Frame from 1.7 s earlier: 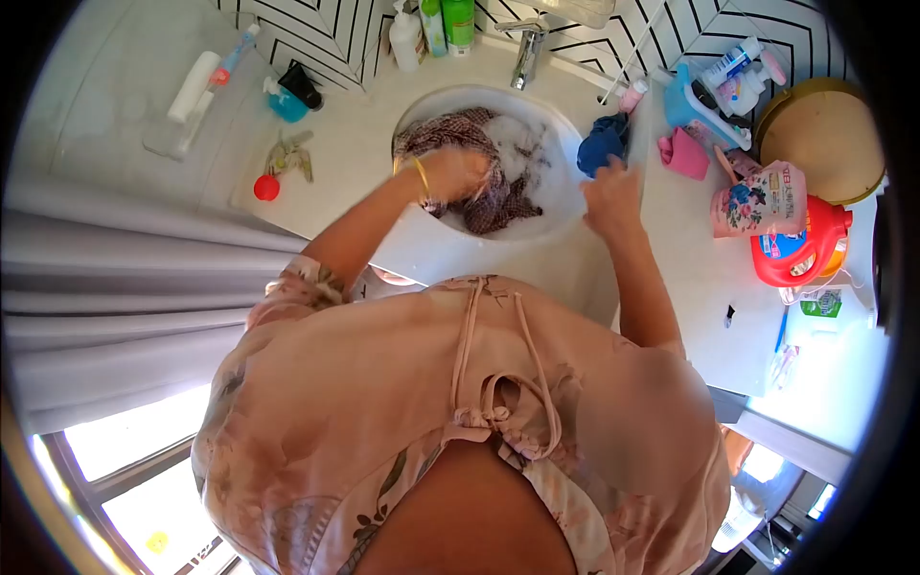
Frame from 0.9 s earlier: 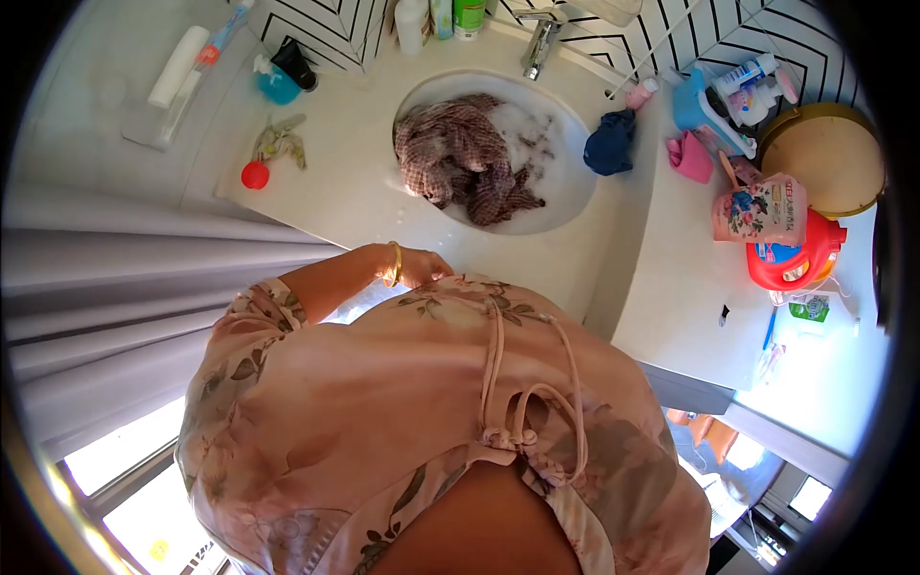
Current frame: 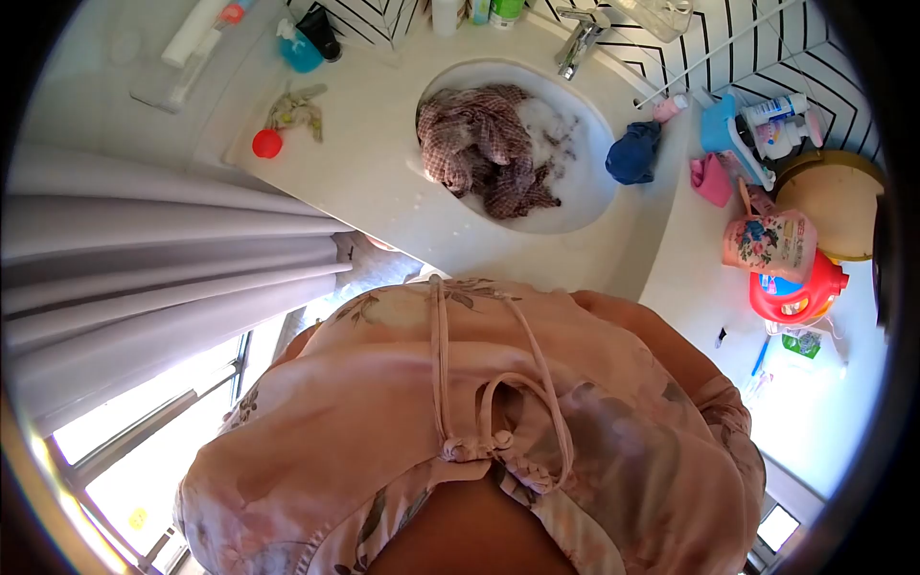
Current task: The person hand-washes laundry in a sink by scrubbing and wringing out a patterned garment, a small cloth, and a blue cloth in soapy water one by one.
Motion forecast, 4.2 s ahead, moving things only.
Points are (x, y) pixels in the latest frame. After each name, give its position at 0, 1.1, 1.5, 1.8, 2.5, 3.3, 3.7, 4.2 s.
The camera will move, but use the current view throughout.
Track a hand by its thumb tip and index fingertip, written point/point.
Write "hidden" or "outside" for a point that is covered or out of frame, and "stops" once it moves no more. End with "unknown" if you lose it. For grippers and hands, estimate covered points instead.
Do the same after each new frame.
brown and white checked garment: (482, 147) (504, 131) (503, 126) (502, 129) (523, 130) (502, 134) (529, 136) (537, 138)
left hand: (388, 334)/(389, 334) (516, 133)/(554, 152) (547, 121)/(561, 130) (517, 109)/(539, 124) (469, 102)/(518, 114) (473, 68)/(523, 83) (468, 105)/(533, 112) (504, 110)/(552, 124)
right hand: (567, 320)/(555, 319) (605, 163)/(604, 145) (562, 139)/(577, 138) (573, 165)/(581, 135) (672, 142)/(663, 141) (534, 111)/(532, 118) (598, 113)/(601, 90) (600, 86)/(626, 65)

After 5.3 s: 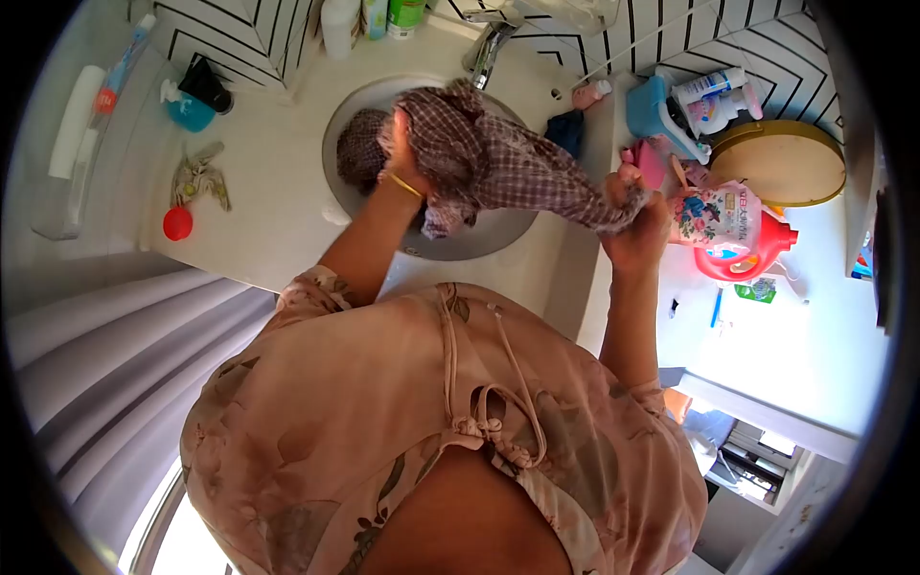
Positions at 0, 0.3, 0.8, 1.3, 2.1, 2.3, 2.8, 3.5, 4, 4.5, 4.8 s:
brown and white checked garment: (467, 155) (459, 143) (414, 168) (417, 146) (419, 152) (413, 156) (427, 138) (425, 160) (482, 147) (470, 143) (488, 141)
left hand: (402, 105)/(449, 108) (397, 149)/(390, 118) (449, 190)/(445, 198) (433, 142)/(449, 151) (455, 157)/(461, 160) (449, 169)/(444, 179) (441, 141)/(455, 153) (449, 158)/(443, 177) (338, 85)/(409, 54) (404, 85)/(412, 66) (393, 98)/(416, 86)
right hand: (648, 196)/(627, 176) (636, 176)/(606, 152) (473, 208)/(485, 202) (473, 175)/(476, 173) (466, 168)/(478, 163) (461, 188)/(478, 193) (441, 181)/(450, 180) (464, 193)/(480, 180) (566, 191)/(563, 157) (601, 174)/(604, 155) (606, 149)/(596, 131)

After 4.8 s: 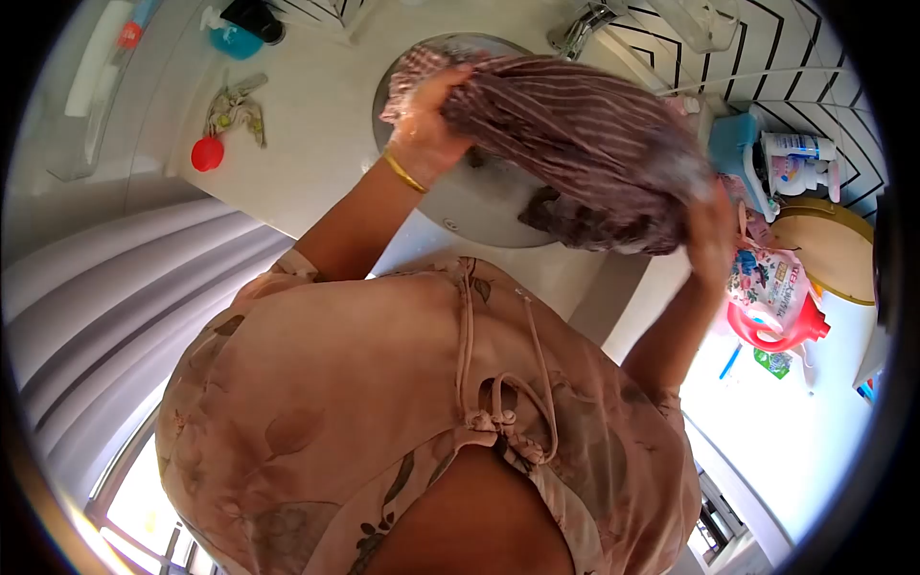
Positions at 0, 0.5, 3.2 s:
brown and white checked garment: (563, 144) (492, 136) (494, 115)
left hand: (463, 66)/(494, 57) (469, 173)/(463, 169) unknown
right hand: (689, 192)/(683, 166) (494, 173)/(514, 184) (476, 175)/(485, 163)

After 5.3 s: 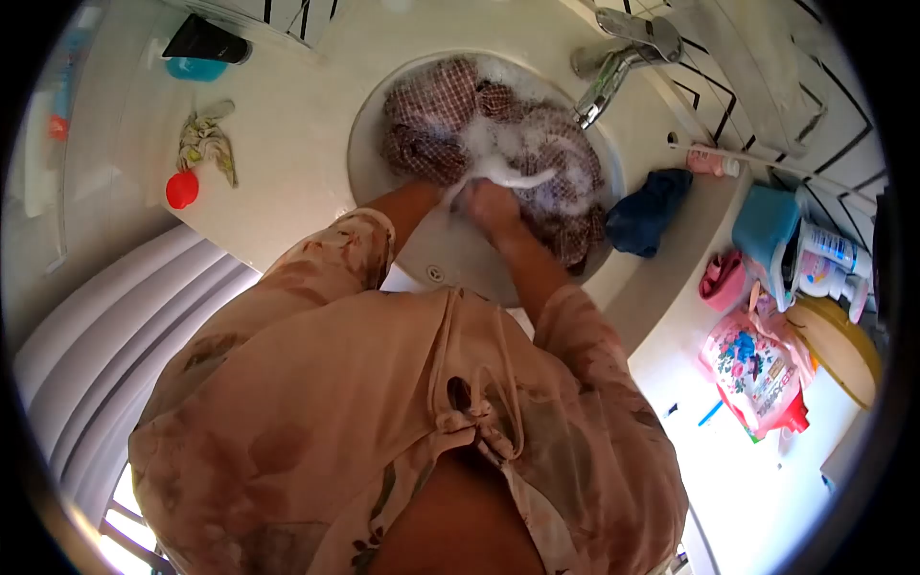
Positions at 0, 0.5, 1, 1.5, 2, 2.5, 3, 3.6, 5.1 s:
brown and white checked garment: (496, 147) (498, 148) (493, 202) (472, 221) (582, 332) (492, 179) (486, 170) (489, 165) (493, 162)
right hand: (468, 201)/(475, 198) (469, 195)/(477, 193) (565, 294)/(573, 247) (503, 293)/(526, 257) (631, 461)/(689, 393) (509, 219)/(508, 193) (489, 193)/(496, 177) (479, 212)/(487, 194) (476, 208)/(487, 194)

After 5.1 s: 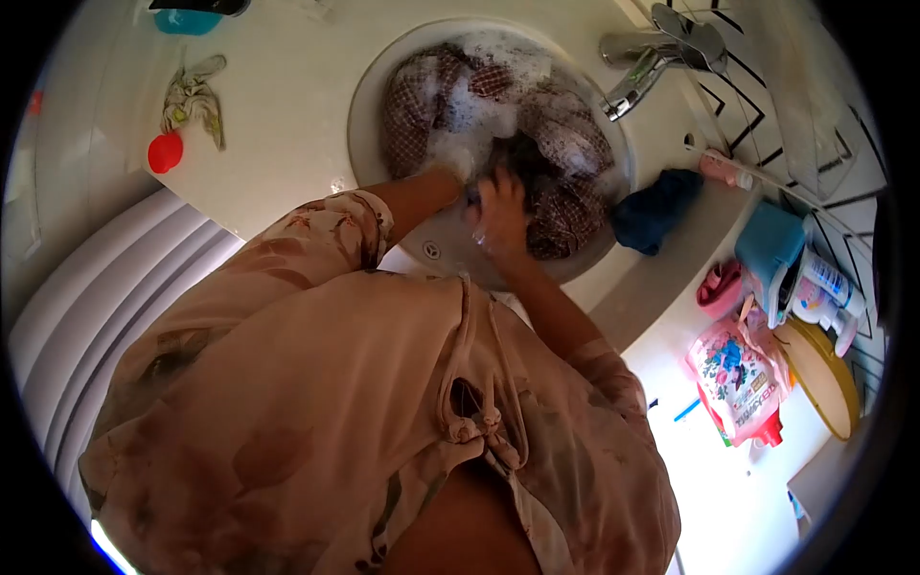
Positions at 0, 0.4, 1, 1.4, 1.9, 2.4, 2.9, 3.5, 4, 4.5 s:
brown and white checked garment: (503, 139) (496, 134) (502, 139) (505, 128) (505, 128) (506, 128) (509, 124) (506, 242) (616, 363) (556, 233)
left hand: (482, 165)/(487, 144) (483, 166)/(490, 143) (484, 169)/(494, 142) (485, 165)/(496, 136) (484, 164)/(497, 131) (484, 166)/(500, 130) (469, 174)/(496, 139) (511, 292)/(567, 260) (563, 241)/(593, 169) unknown
right hand: (482, 186)/(493, 172) (494, 150)/(494, 151) (483, 175)/(495, 154) (496, 146)/(506, 140) (498, 147)/(510, 140) (504, 137)/(505, 143) (495, 162)/(515, 143) (512, 255)/(560, 213) (638, 543)/(727, 529) unknown

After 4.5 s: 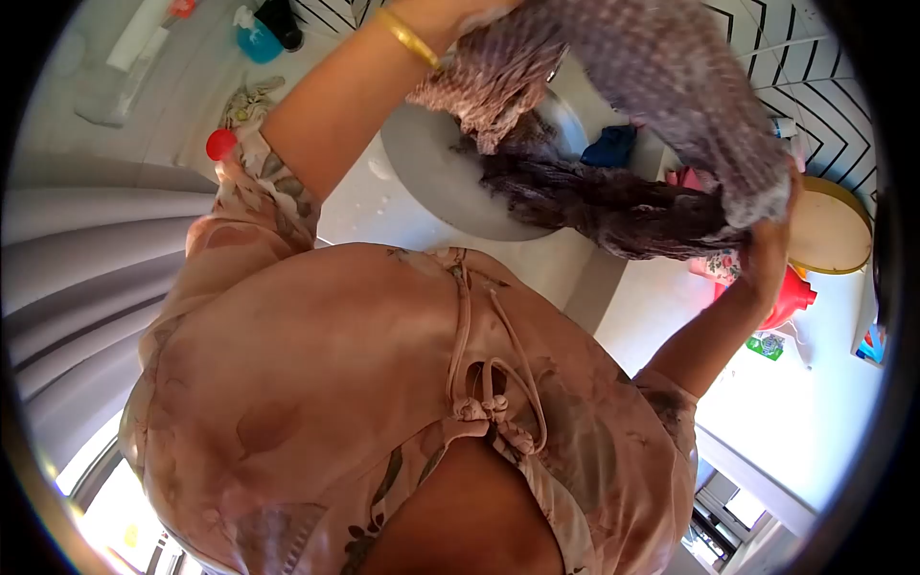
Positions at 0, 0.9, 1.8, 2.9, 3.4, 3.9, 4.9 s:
brown and white checked garment: (533, 136) (486, 144) (480, 142) (482, 136) (482, 132) (482, 137) (593, 112)

